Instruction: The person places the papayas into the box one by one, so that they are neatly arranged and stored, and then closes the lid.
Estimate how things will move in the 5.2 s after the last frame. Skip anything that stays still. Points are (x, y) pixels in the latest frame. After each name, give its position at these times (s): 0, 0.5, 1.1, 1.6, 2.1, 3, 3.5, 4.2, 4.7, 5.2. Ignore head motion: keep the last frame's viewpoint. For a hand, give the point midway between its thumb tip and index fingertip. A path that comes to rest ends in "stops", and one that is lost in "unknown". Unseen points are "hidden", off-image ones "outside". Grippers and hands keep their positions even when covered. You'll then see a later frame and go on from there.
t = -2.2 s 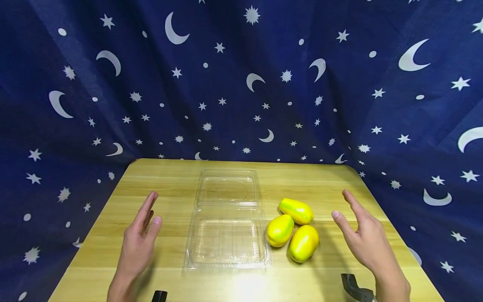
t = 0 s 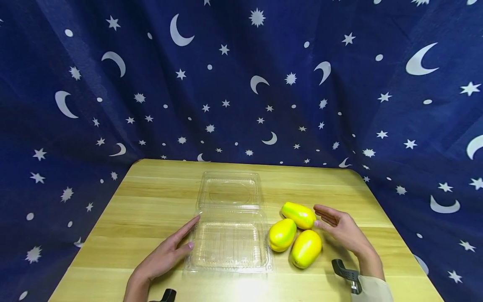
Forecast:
yellow papaya: (300, 215) (299, 215) (300, 215) (309, 209) (304, 210) (271, 221) (244, 230) (223, 244) (216, 251) (217, 251)
right hand: (321, 215) (317, 217) (317, 216) (327, 212) (324, 213) (290, 223) (259, 230) (238, 242) (229, 248) (230, 250)

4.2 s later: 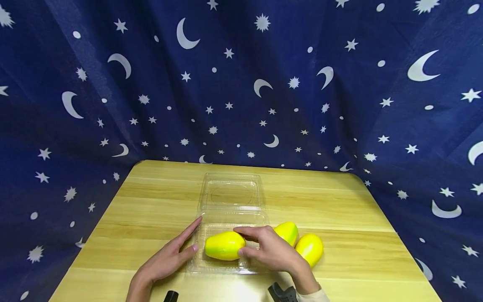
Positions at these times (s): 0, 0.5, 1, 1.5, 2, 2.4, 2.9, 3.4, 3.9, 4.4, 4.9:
yellow papaya: (310, 249) (310, 249) (310, 249) (310, 249) (310, 249) (310, 249) (310, 249) (310, 249) (310, 249) (317, 257) (317, 261)
right hand: (240, 244) (231, 250) (233, 252) (238, 248) (265, 239) (295, 236) (325, 237) (330, 241) (325, 242) (324, 246) (326, 250)

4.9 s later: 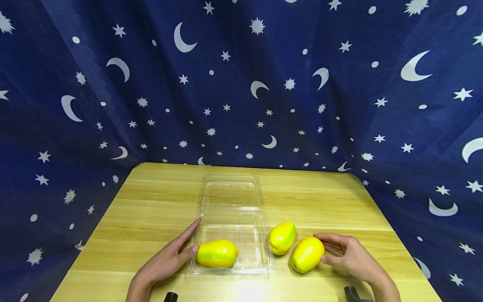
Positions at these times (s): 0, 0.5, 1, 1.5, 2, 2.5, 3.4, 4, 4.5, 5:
yellow papaya: (308, 254) (305, 257) (310, 247) (288, 225) (255, 214) (226, 225) (217, 229) stops
right hand: (324, 249) (324, 254) (330, 246) (309, 224) (272, 214) (240, 225) (229, 230) (257, 228) (295, 232) (311, 234)

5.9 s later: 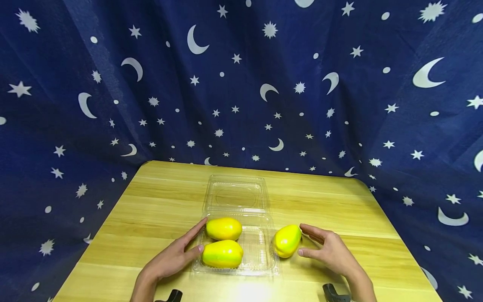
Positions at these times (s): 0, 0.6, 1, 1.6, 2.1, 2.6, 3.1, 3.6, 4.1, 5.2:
yellow papaya: (288, 241) (287, 240) (286, 241) (298, 235) (284, 231) (267, 235) (256, 242) stops
right hand: (306, 239) (297, 242) (294, 241) (306, 235) (292, 230) (273, 233) (261, 240) (258, 249) (257, 249) (281, 203)

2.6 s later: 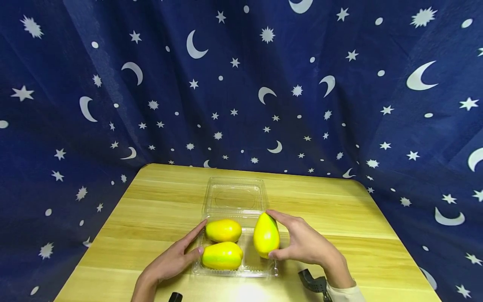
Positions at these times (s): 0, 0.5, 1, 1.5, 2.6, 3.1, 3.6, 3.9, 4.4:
yellow papaya: (266, 235) (255, 242) (254, 246) stops
right hand: (272, 234) (260, 241) (258, 250) (256, 250) (280, 204) (276, 202) stops

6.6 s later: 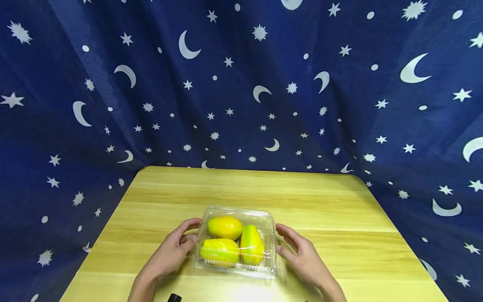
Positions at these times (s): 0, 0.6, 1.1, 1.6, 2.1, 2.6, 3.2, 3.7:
left hand: (203, 230) (201, 248) (203, 254) (207, 262) (208, 269) stops
right hand: (282, 239) (283, 262) (285, 264) (285, 278) (284, 276) stops

